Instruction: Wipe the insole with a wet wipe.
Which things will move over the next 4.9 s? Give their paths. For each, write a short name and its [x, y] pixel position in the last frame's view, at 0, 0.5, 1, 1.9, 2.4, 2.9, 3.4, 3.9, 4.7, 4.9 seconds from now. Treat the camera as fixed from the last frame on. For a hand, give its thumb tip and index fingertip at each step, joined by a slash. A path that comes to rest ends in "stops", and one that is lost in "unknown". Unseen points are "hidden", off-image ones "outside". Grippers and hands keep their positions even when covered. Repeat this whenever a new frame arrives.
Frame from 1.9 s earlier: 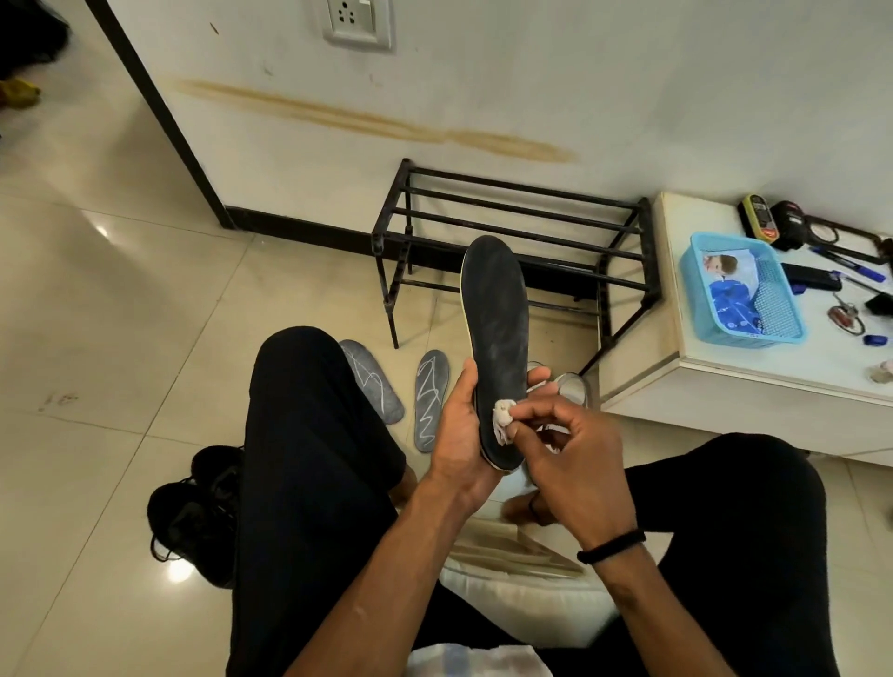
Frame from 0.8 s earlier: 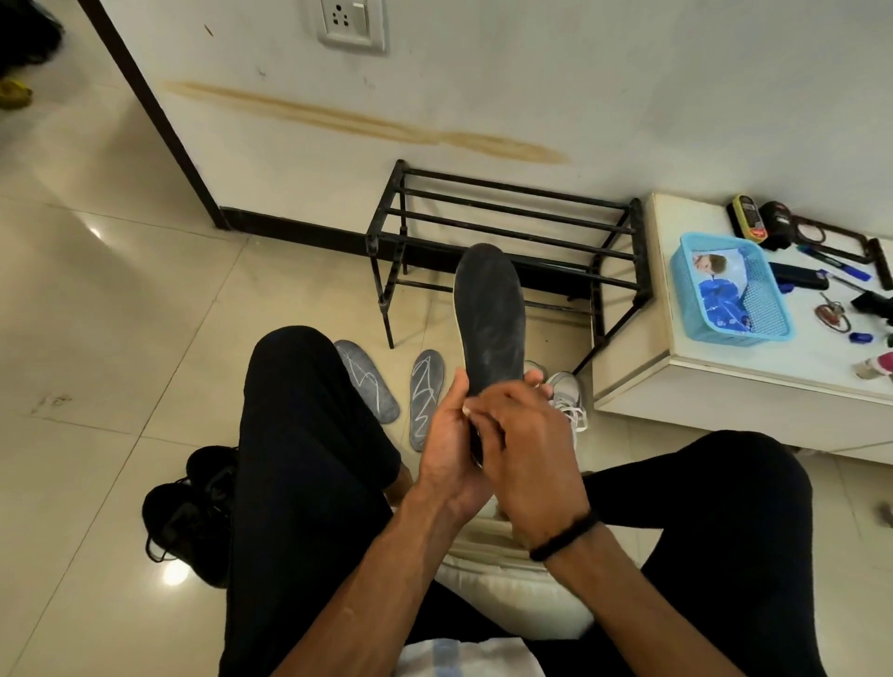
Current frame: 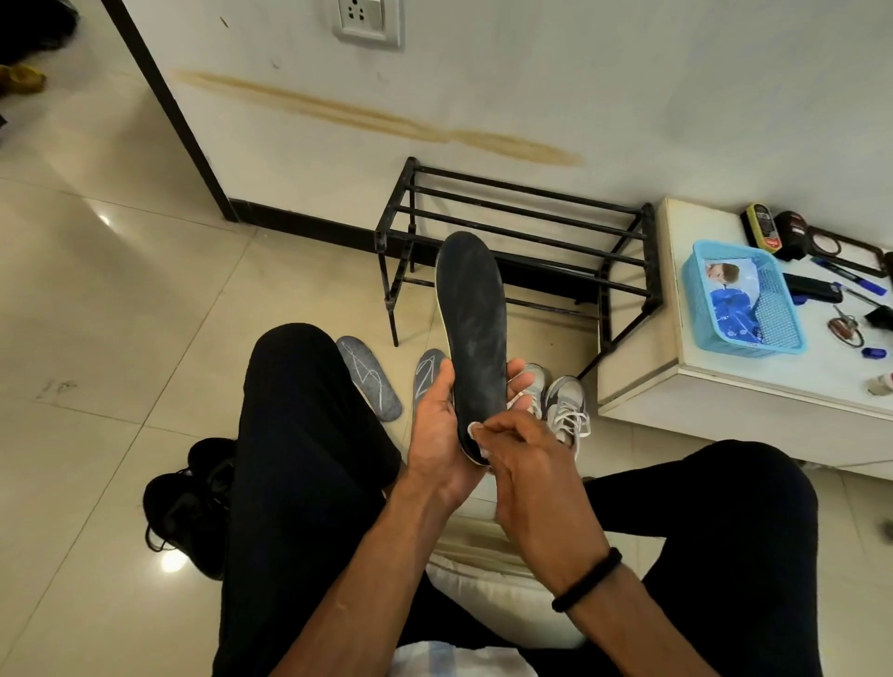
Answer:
plain black insole: [474, 345] [498, 347] [494, 353] [497, 352] [507, 362] [480, 371] [494, 397] [488, 405] [511, 415] [508, 423]
crumpled white wet wipe: [477, 434] [489, 434] [477, 456] [509, 395] [517, 374] [482, 417] [483, 406] [475, 395] [530, 327] [523, 323]
left hand: [453, 366]/[509, 370] [467, 362]/[522, 377] [477, 365]/[526, 385] [470, 375]/[517, 377] [484, 380]/[523, 383] [446, 353]/[516, 368] [459, 365]/[520, 384] [455, 368]/[510, 381] [481, 361]/[547, 423] [480, 363]/[546, 425]
right hand: [495, 468]/[469, 437] [497, 447]/[483, 427] [488, 462]/[471, 447] [522, 402]/[510, 395] [519, 372]/[516, 367] [494, 428]/[482, 420] [491, 414]/[480, 410] [480, 397]/[472, 399] [534, 325]/[528, 322] [530, 324]/[520, 319]

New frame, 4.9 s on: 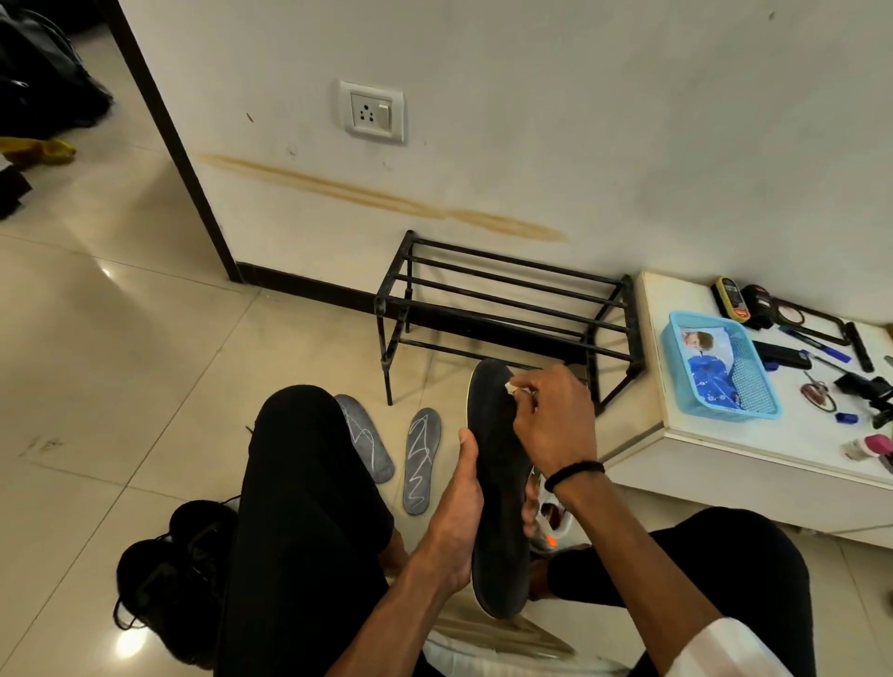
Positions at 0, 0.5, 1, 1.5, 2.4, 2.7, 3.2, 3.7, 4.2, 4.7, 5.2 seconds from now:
plain black insole: [501, 487] [521, 498] [514, 511] [477, 478] [487, 448] [491, 459] [477, 477] [455, 502] [436, 508] stops
crumpled white wet wipe: [513, 388] [518, 382] [494, 424] [488, 548] [500, 472] [505, 463] [527, 527] [565, 452] [537, 427] [519, 416] [519, 412]
left hand: [474, 428]/[537, 490] [496, 434]/[556, 494] [483, 440]/[555, 496] [458, 430]/[527, 456] [459, 418]/[496, 427] [459, 424]/[499, 439] [477, 437]/[504, 461] [489, 479]/[478, 472] [474, 461]/[454, 453] [447, 441]/[426, 437] [403, 453]/[379, 474]
right hand: [520, 389]/[510, 384] [527, 378]/[518, 376] [506, 421]/[493, 418] [496, 560]/[480, 548] [511, 488]/[500, 474] [512, 468]/[502, 456] [530, 533]/[527, 519] [572, 457]/[566, 442] [534, 429]/[537, 421] [522, 419]/[518, 411] [516, 411]/[518, 404]

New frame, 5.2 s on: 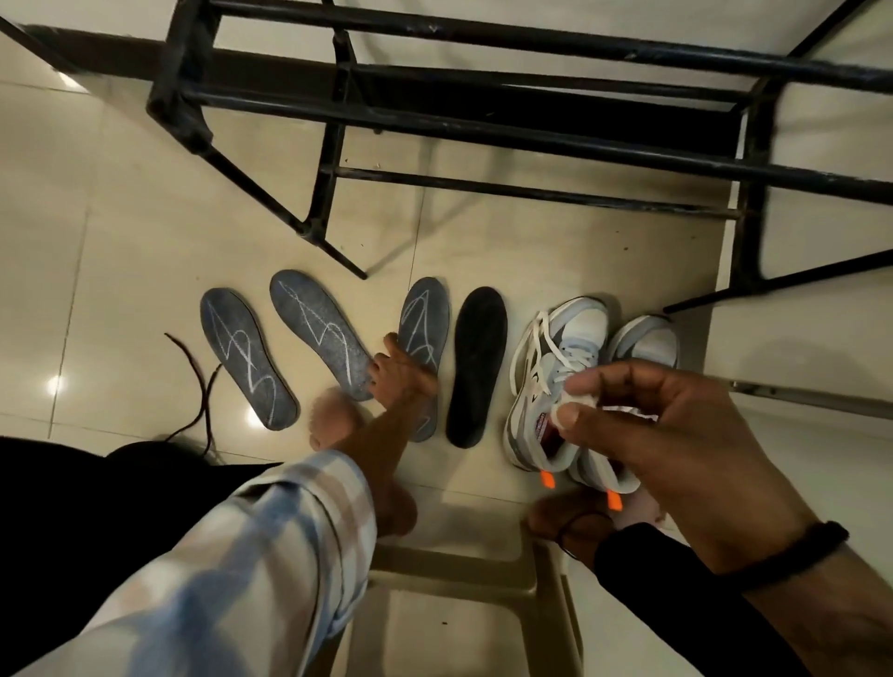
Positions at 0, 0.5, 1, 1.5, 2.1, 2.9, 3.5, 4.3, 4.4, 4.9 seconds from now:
grey insole with white zigzag marks: [423, 356] [498, 379] outside outside outside outside [519, 666] [504, 669] stops
crumpled white wet wipe: [571, 409] [596, 430] hidden hidden hidden hidden hidden hidden hidden hidden
left hand: [373, 389]/[351, 407] [511, 423]/[503, 383] unknown
right hand: [563, 408]/[570, 384] [585, 442]/[601, 409] unknown

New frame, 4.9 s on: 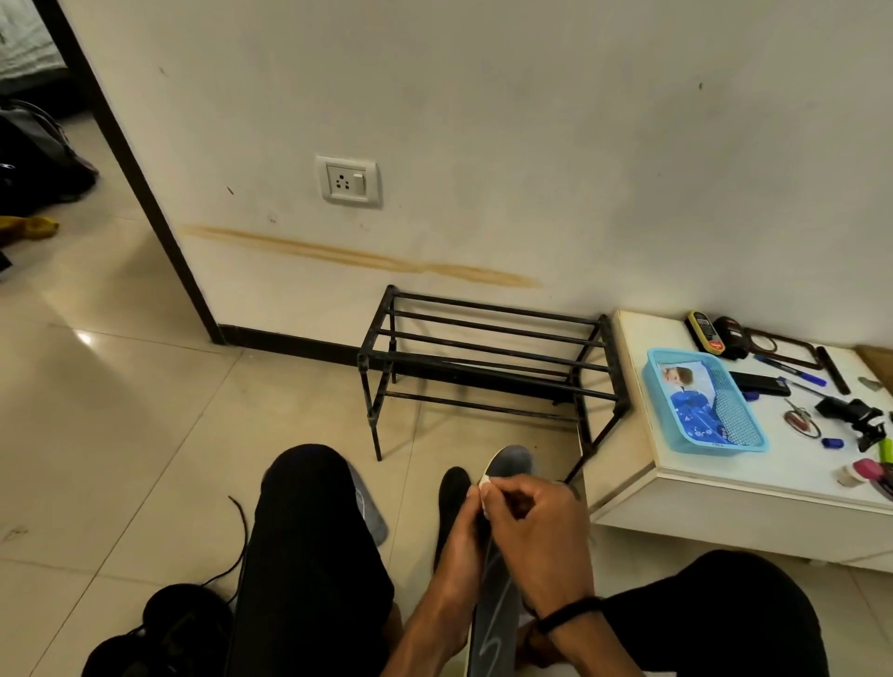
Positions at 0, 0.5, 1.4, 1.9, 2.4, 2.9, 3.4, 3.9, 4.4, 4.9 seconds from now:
grey insole with white zigzag marks: [495, 586] [501, 576] [518, 602] [522, 603] [524, 601] [516, 602] [511, 600] [518, 613] [513, 603] [510, 596]
crumpled white wet wipe: [486, 487] [496, 468] [539, 481] [552, 476] [549, 477] [514, 514] [502, 512] [531, 505] [498, 507] [498, 541]
left hand: [479, 494]/[519, 500] [485, 490]/[528, 507] [519, 515]/[559, 530] [526, 508]/[550, 508] [514, 488]/[567, 517] [499, 493]/[550, 518] [492, 495]/[544, 517] [506, 502]/[544, 528] [495, 500]/[540, 513] [485, 494]/[533, 516]
right hand: [482, 485]/[479, 481] [496, 465]/[493, 459] [541, 485]/[533, 476] [554, 479]/[548, 474] [547, 474]/[544, 472] [507, 519]/[526, 516] [499, 511]/[515, 513] [527, 509]/[525, 488] [500, 505]/[497, 491] [497, 543]/[495, 535]

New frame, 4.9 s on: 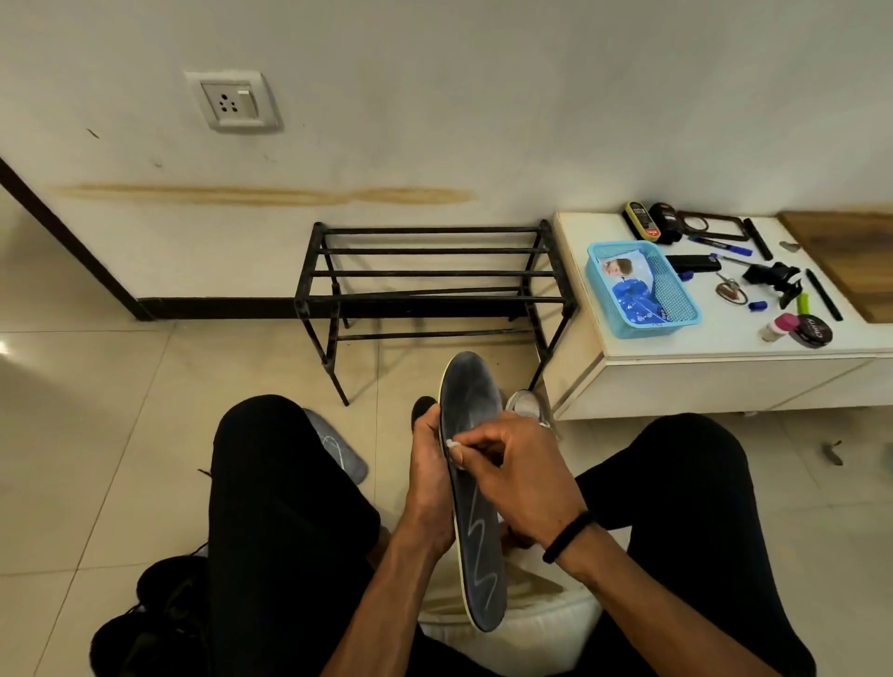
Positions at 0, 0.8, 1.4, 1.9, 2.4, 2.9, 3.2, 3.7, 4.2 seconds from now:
crumpled white wet wipe: [453, 447] [483, 389] [481, 376] [492, 385] [489, 393] [488, 374] [500, 388] [497, 374] [471, 379]
left hand: [437, 407]/[488, 418] [451, 396]/[493, 412] [445, 400]/[482, 408] [455, 401]/[497, 425] [457, 388]/[485, 422] [456, 397]/[492, 412] [465, 402]/[509, 434] [469, 409]/[494, 422] [452, 406]/[493, 407]
right hand: [453, 449]/[451, 442] [488, 388]/[482, 394] [482, 373]/[478, 377] [488, 385]/[498, 381] [494, 397]/[483, 394] [489, 374]/[485, 377] [504, 388]/[505, 391] [494, 374]/[492, 374] [483, 382]/[464, 365]

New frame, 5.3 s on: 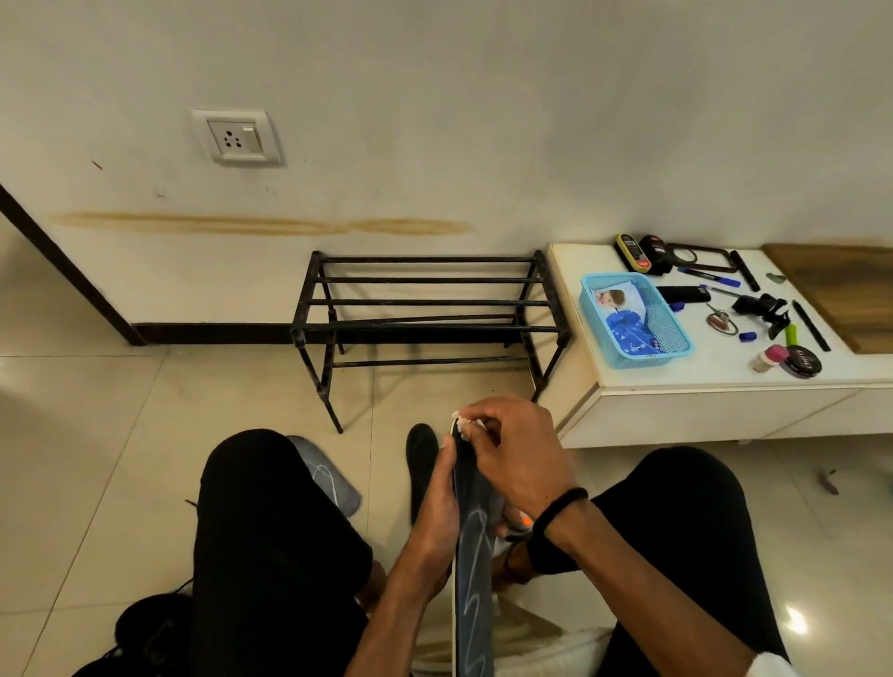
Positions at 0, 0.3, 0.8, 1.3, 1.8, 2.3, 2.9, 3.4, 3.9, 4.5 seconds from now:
grey insole with white zigzag marks: [473, 551] [478, 550] [471, 534] [464, 535] [466, 531] [467, 540] [464, 533] [461, 530] [452, 522] [458, 515]
crumpled white wet wipe: [462, 423] [479, 413] [440, 471] [423, 466] [430, 474] [422, 447] [436, 482] [441, 497] [437, 471] [475, 449]
left hand: [452, 447]/[500, 448] [456, 441]/[500, 442] [434, 433]/[494, 445] [429, 438]/[481, 442] [428, 441]/[475, 431] [425, 446]/[466, 441] [411, 432]/[476, 442] [407, 437]/[468, 436] [401, 435]/[453, 430] [427, 436]/[481, 446]
right hand: [468, 421]/[460, 415] [486, 412]/[478, 406] [446, 478]/[438, 464] [423, 461]/[419, 456] [434, 475]/[428, 474] [423, 446]/[421, 444] [441, 483]/[441, 496] [444, 503]/[436, 506] [438, 478]/[434, 475] [489, 456]/[479, 444]

